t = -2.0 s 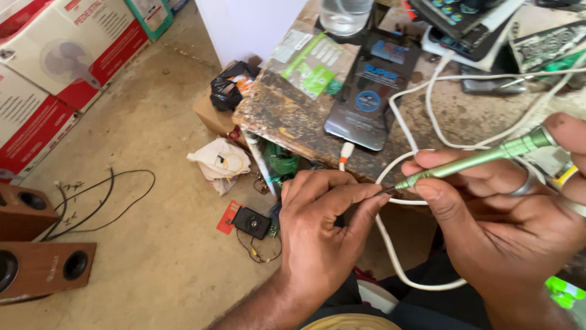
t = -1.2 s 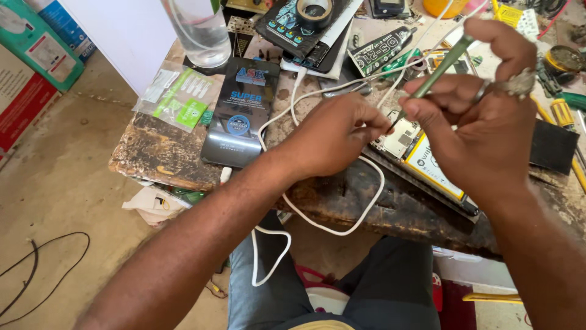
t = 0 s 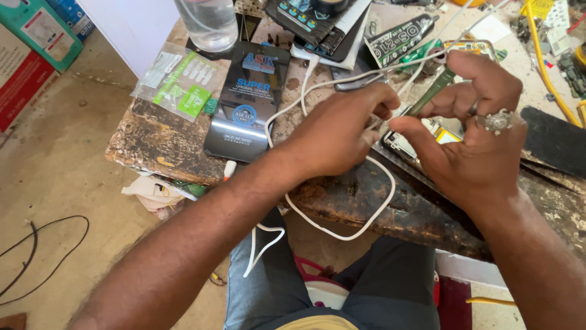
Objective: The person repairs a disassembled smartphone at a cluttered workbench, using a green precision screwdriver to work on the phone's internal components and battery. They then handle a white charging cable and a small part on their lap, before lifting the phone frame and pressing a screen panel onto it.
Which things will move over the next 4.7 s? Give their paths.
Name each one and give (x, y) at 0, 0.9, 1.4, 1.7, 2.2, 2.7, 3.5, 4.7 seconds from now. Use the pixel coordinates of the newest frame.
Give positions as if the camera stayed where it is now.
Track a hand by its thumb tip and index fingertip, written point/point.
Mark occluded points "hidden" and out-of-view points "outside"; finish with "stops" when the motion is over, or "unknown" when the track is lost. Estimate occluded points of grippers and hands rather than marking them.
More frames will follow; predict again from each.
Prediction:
green precision screwdriver: (426, 97) (434, 98) (432, 98) (429, 101) (427, 101) (427, 100) (258, 151) (240, 153)
left hand: (380, 136)/(390, 105) (407, 167)/(399, 67) (403, 168)/(396, 74) (403, 167)/(391, 73) (406, 166)/(398, 76) (402, 164)/(395, 96) (212, 236)/(192, 199) (246, 242)/(210, 200)
right hand: (401, 121)/(446, 76) (405, 124)/(455, 69) (404, 120)/(426, 92) (407, 122)/(418, 107) (408, 123)/(420, 107) (409, 127)/(442, 92) (254, 168)/(290, 123) (241, 172)/(263, 121)

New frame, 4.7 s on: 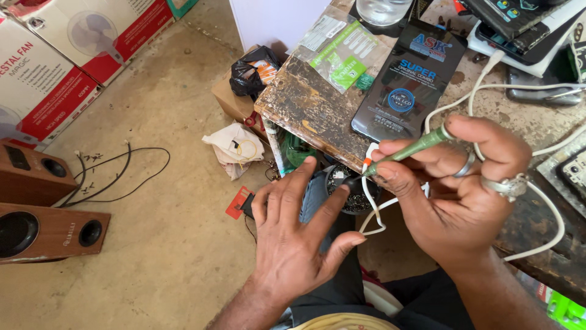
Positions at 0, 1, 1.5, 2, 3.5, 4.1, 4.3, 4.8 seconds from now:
green precision screwdriver: (405, 152) (405, 157) (406, 157) (399, 160) (389, 167) (386, 165) (403, 157) (442, 157)
left hand: (363, 239)/(339, 185) (369, 244)/(337, 184) (370, 245)/(337, 188) (365, 243)/(332, 189) (340, 227)/(308, 183) (345, 224)/(314, 179) (349, 210)/(327, 177) (367, 193)/(359, 181)
right hand: (392, 170)/(455, 128) (391, 174)/(453, 131) (393, 175)/(456, 131) (383, 168)/(392, 169) (372, 178)/(400, 170) (370, 180)/(414, 141) (383, 174)/(394, 153) (420, 168)/(439, 144)

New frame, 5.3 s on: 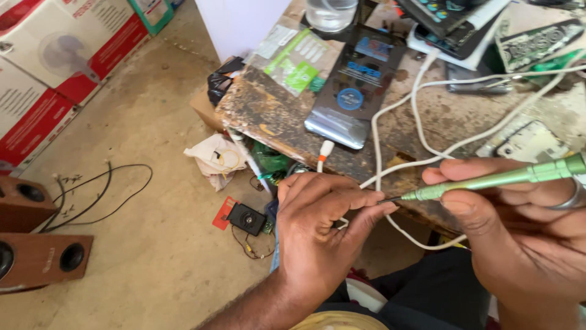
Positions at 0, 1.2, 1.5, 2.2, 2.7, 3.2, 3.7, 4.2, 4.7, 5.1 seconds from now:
green precision screwdriver: (485, 182) (526, 193) (461, 172) (407, 161) (407, 161) (407, 161) (407, 161) (406, 160) (409, 161) (362, 167)
left hand: (388, 210)/(374, 197) (314, 191)/(315, 176) (306, 198)/(314, 177) (304, 218)/(302, 190) (306, 231)/(299, 187) (305, 242)/(299, 194) (314, 257)/(316, 204) (313, 258)/(316, 204) (299, 247)/(297, 190) (304, 241)/(289, 185)
right hand: (456, 188)/(463, 169) (506, 196)/(510, 182) (437, 179)/(446, 164) (394, 172)/(432, 143) (390, 168)/(397, 152) (391, 169)/(398, 152) (394, 172)/(408, 155) (389, 168)/(398, 151) (392, 168)/(399, 154) (358, 180)/(406, 142)

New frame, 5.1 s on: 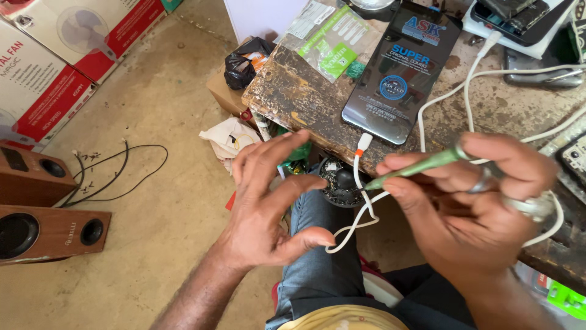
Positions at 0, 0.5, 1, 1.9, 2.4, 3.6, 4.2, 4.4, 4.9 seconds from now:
green precision screwdriver: (410, 170) (393, 168) (392, 169) (472, 178) outside outside outside outside outside
left hand: (337, 244)/(321, 182) (322, 241)/(302, 184) (333, 240)/(313, 183) (387, 210)/(382, 193) outside (559, 131)/outside outside outside outside
right hand: (402, 182)/(470, 144) (380, 185)/(440, 143) (384, 185)/(440, 143) (451, 186)/(481, 166) outside outside outside outside outside

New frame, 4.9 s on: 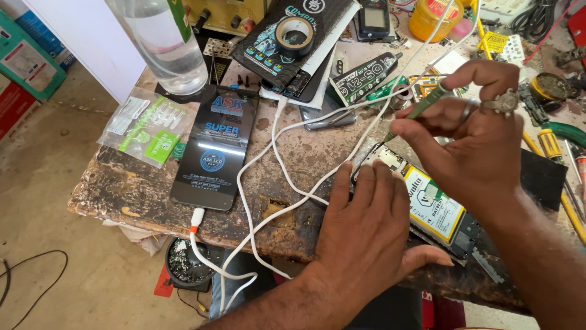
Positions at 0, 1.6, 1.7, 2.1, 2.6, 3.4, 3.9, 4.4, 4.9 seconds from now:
green precision screwdriver: (414, 113) (417, 192) (411, 191) (390, 188) (387, 188) (378, 192) (365, 197) (273, 228) (235, 224)
left hand: (448, 264)/(388, 178) (181, 289)/(171, 263) (176, 291)/(159, 255) (220, 306)/(198, 260) (207, 301)/(187, 258) (190, 302)/(178, 246) (183, 315)/(169, 253) (182, 312)/(166, 251) (191, 322)/(169, 257)
right hand: (400, 126)/(423, 102) (406, 168)/(409, 163) unknown

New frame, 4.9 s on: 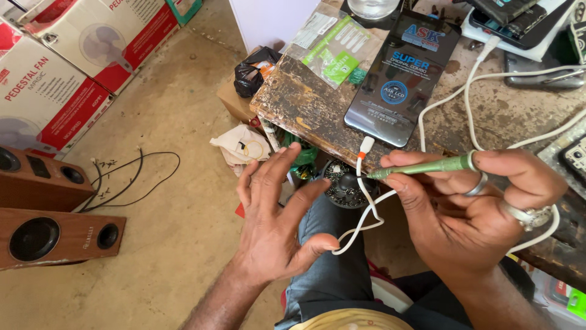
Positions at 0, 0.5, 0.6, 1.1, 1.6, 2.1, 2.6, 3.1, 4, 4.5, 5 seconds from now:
green precision screwdriver: (419, 168) (424, 167) (423, 167) (432, 166) (432, 166) (438, 165) (421, 171) (400, 176) (426, 164) (513, 203) outside
left hand: (341, 245)/(323, 182) (340, 245)/(326, 185) (339, 245)/(325, 187) (343, 244)/(332, 190) (341, 265)/(339, 206) (355, 263)/(357, 204) (332, 249)/(330, 187) (323, 247)/(317, 182) (361, 205)/(349, 184) (423, 213)/(416, 198) outside
right hand: (402, 179)/(449, 156) (407, 180)/(417, 174) (405, 181)/(415, 173) (409, 178)/(418, 170) (411, 180)/(426, 170) (414, 176)/(424, 166) (402, 183)/(436, 166) (387, 190)/(443, 163) (406, 179)/(418, 164) (494, 217)/(500, 196) outside

